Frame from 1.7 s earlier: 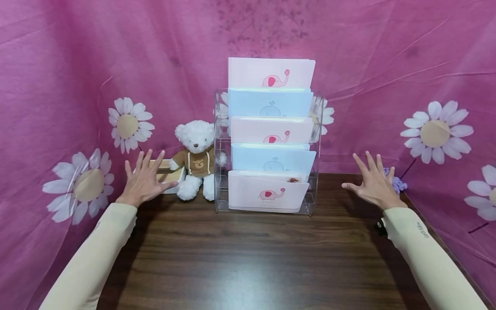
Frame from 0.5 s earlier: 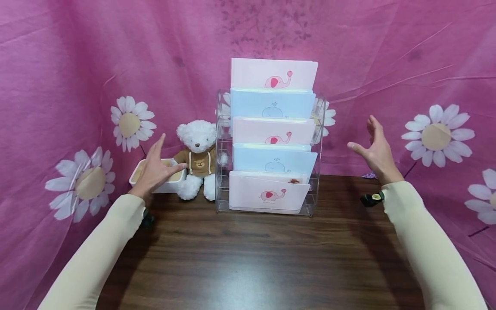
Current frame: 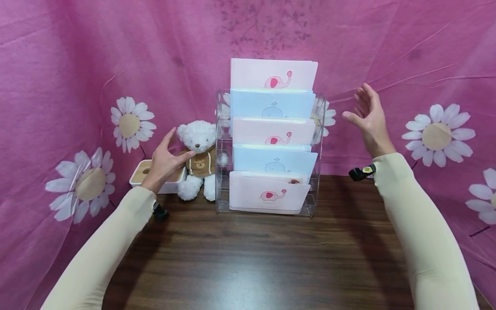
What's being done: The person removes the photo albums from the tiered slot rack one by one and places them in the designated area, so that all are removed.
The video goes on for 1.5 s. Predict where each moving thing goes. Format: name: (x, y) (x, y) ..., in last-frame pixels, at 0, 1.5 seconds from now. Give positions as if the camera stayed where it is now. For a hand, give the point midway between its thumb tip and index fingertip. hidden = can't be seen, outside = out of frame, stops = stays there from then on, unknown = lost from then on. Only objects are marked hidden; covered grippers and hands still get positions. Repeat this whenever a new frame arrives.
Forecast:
left hand: (187, 138) (219, 139)
right hand: (362, 96) (315, 63)

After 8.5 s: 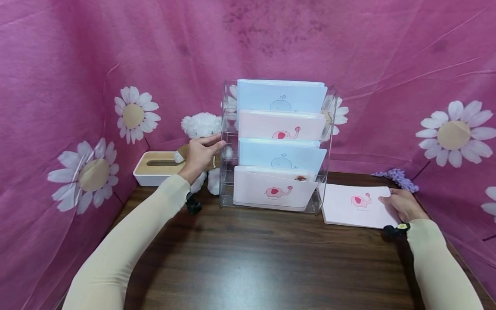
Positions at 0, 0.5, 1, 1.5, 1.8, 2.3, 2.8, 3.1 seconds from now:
right hand: (391, 197) (393, 196) (394, 194) (401, 171) (409, 144) (406, 98) (384, 69) unknown

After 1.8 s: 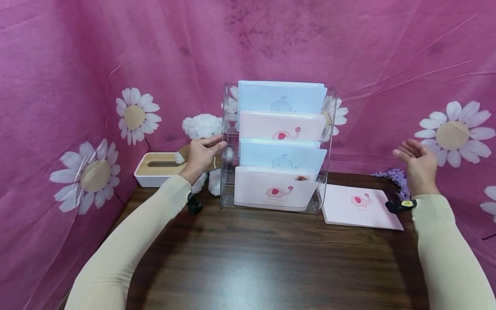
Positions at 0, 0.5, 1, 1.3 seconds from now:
right hand: (409, 145) (405, 98) (383, 70) unknown

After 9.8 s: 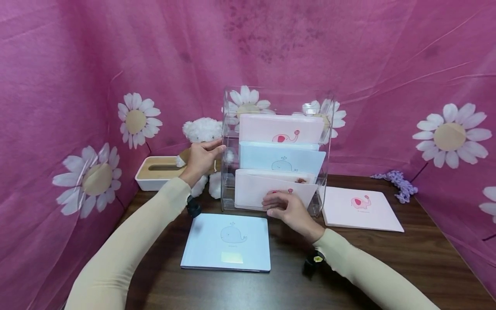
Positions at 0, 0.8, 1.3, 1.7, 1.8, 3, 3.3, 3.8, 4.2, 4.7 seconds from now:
pink elephant photo album: (281, 137) (281, 137) (281, 137) (281, 137) (281, 137) (279, 136) (279, 135) (279, 133) (283, 120) hidden
right hand: (269, 207) (292, 149) (302, 113) (309, 99) (310, 100) (301, 120) (300, 120) (302, 114) (310, 101) unknown

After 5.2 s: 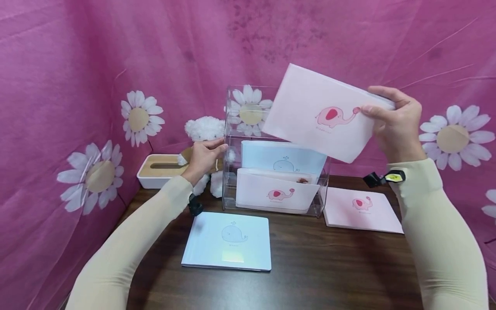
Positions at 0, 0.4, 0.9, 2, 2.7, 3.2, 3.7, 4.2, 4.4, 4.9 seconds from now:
blue whale photo album: (228, 240) (228, 240) (228, 240) (223, 240) (210, 240) stops
pink elephant photo album: (325, 113) (328, 151) (320, 214) (307, 246) (294, 246) stops
right hand: (371, 96) (371, 131) (348, 186) (324, 222) (314, 224) (314, 223) (318, 216) (339, 177) (345, 159) (332, 135)

